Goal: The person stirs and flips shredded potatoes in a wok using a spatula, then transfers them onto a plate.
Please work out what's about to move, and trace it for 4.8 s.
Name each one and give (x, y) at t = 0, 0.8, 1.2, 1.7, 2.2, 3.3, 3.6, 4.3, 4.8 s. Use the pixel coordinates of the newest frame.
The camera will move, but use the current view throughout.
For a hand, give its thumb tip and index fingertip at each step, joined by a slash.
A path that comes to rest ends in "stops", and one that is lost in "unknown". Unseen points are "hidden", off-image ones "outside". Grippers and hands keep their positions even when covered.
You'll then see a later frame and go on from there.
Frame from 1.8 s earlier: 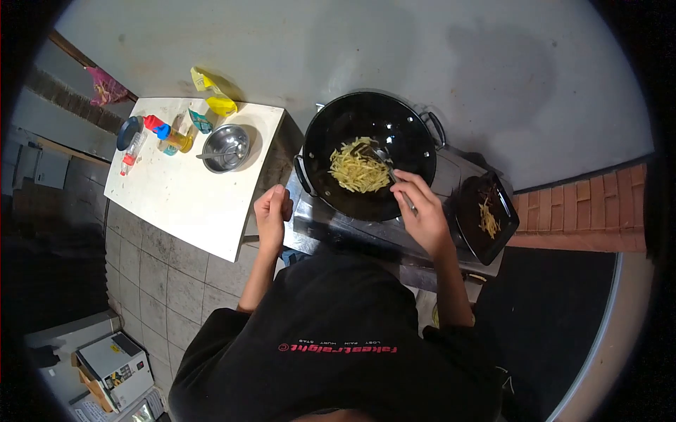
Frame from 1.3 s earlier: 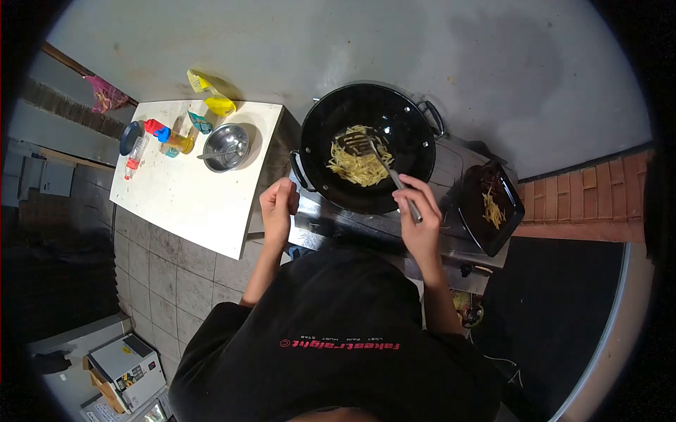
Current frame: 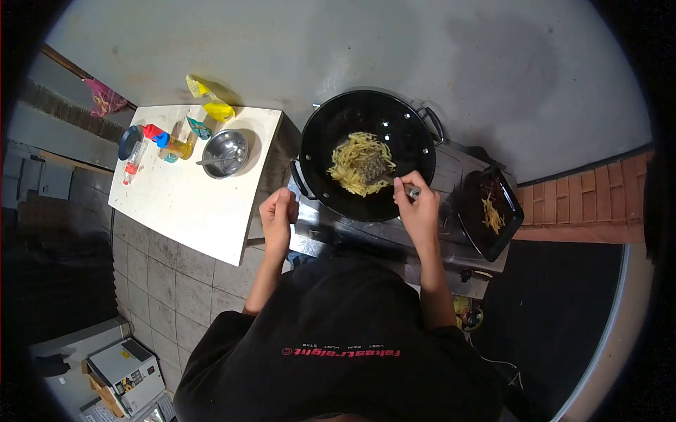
metal slotted spatula: (389, 179) (389, 175) (388, 179) (386, 184) (356, 189) (413, 162) (404, 158) (360, 196) (346, 221)
pile of shredded potatoes: (361, 165) (362, 165) (365, 168) (366, 178) (368, 173) (356, 177) (355, 171) (349, 173) (345, 172)
left hand: (284, 187)/(288, 211) (281, 195)/(283, 219) (283, 201)/(285, 225) (289, 223)/(291, 245) (278, 237)/(281, 261) (267, 215)/(274, 240) (261, 216)/(268, 239) (243, 228)/(255, 250) (247, 235)/(258, 257)
right hand: (397, 182)/(404, 187) (408, 175)/(408, 179) (401, 174)/(404, 182) (391, 212)/(394, 206) (367, 227)/(360, 212) (415, 146)/(424, 147) (409, 140)/(417, 144) (374, 238)/(368, 228) (360, 264)/(353, 253)

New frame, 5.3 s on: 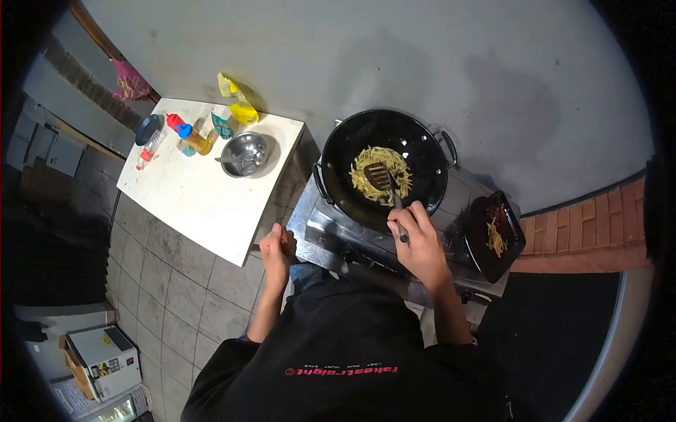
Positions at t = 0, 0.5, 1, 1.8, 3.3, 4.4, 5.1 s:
metal slotted spatula: (392, 194) (367, 183) (383, 175) (400, 186) (393, 153) (390, 168) (387, 176)
pile of shredded potatoes: (381, 175) (373, 168) (356, 151) (389, 164) (383, 171) (389, 166) (387, 164)
left hand: (277, 223)/(280, 247) (275, 198)/(276, 222) (259, 153)/(258, 177) (260, 175)/(259, 203) (276, 191)/(277, 219) (275, 198)/(275, 225) (268, 206)/(272, 233)
right hand: (393, 226)/(394, 220) (372, 213)/(368, 203) (410, 229)/(389, 195) (411, 221)/(406, 203) (398, 160)/(401, 153) (397, 181)/(397, 173) (397, 201)/(390, 190)

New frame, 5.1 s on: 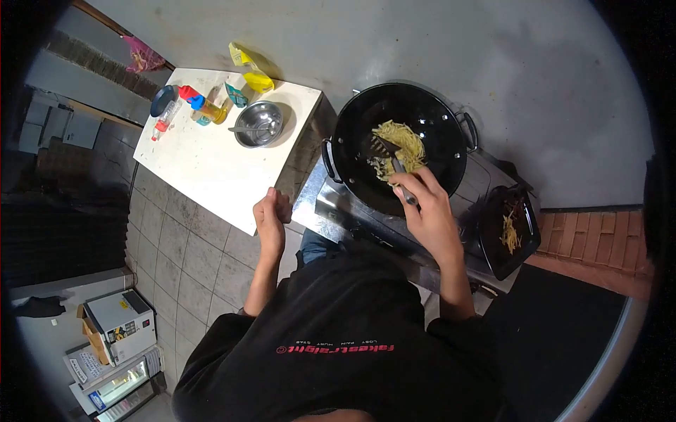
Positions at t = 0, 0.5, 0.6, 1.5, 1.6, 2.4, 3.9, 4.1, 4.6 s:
metal slotted spatula: (395, 164) (394, 191) (401, 183) (436, 165) (444, 161) (418, 153) (393, 174) (391, 183) (382, 168)
pile of shredded potatoes: (398, 149) (400, 153) (400, 154) (397, 154) (398, 154) (380, 156) (387, 162) (391, 162) (394, 156)
right hand: (403, 192)/(397, 179) (406, 236)/(392, 215) (414, 224)/(400, 204) (447, 180)/(446, 172) (454, 165)/(458, 160) (436, 151)/(434, 153) (391, 213)/(388, 202) (388, 217)/(387, 207) (377, 200)/(376, 185)

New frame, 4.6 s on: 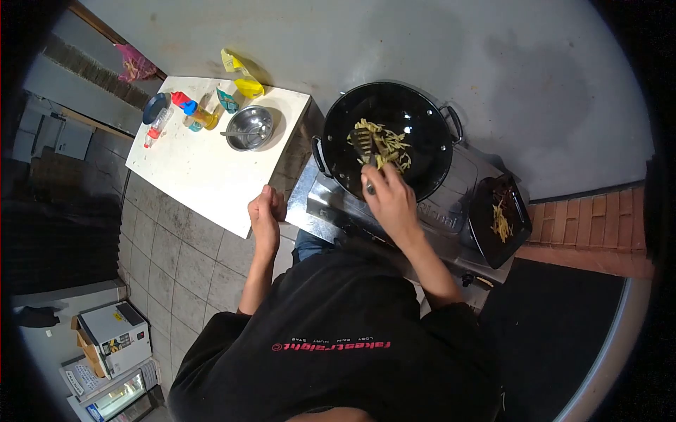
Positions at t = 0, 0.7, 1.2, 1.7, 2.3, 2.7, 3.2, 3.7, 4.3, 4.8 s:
metal slotted spatula: (371, 156) (357, 152) (405, 101) (387, 99) (383, 107) (384, 133) (423, 106) (403, 123) (432, 118) (408, 132)
right hand: (367, 188)/(366, 173) (359, 172)/(361, 160) (419, 114)/(415, 103) (405, 112)/(399, 103) (404, 120)/(393, 112) (402, 141)/(391, 135) (430, 101)/(430, 96) (418, 126)/(416, 117) (439, 112)/(444, 110) (421, 122)/(421, 122)

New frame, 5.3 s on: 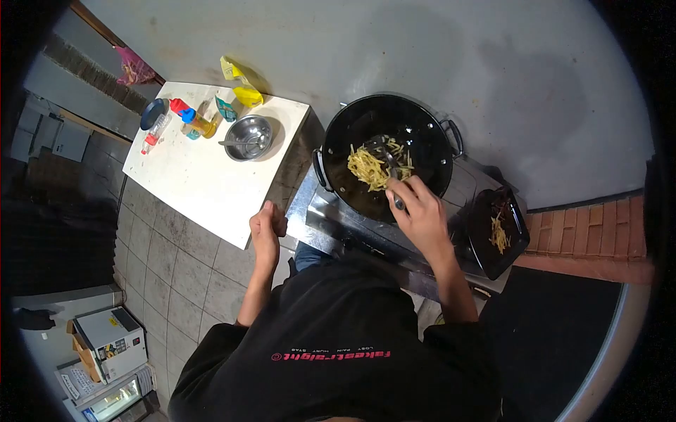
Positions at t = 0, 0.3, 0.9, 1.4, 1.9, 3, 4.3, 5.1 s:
metal slotted spatula: (390, 166) (388, 183) (371, 191) (377, 185) (385, 180) (392, 126) (406, 164) (411, 179)
right hand: (392, 196)/(393, 184) (390, 215)/(391, 202) (372, 227)/(368, 208) (376, 216)/(375, 198) (385, 204)/(386, 189) (408, 143)/(397, 133) (432, 161)/(433, 165) (426, 178)/(426, 184)

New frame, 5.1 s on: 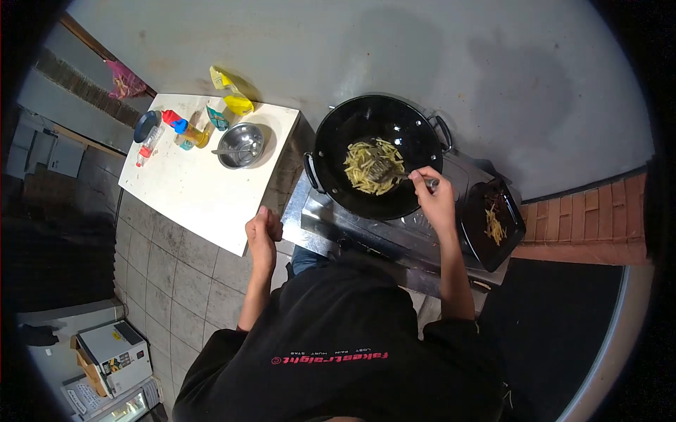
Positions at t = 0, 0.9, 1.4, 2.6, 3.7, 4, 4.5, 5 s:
metal slotted spatula: (400, 176) (406, 152) (393, 173) (399, 177) (399, 176) (404, 170) (395, 170) (404, 171)
right hand: (415, 174)/(415, 180) (426, 173)/(425, 168) (414, 175)/(413, 181) (436, 174)/(430, 183) (410, 177)/(418, 184) (417, 163)/(425, 171) (408, 170)/(414, 177) (416, 157)/(426, 168)

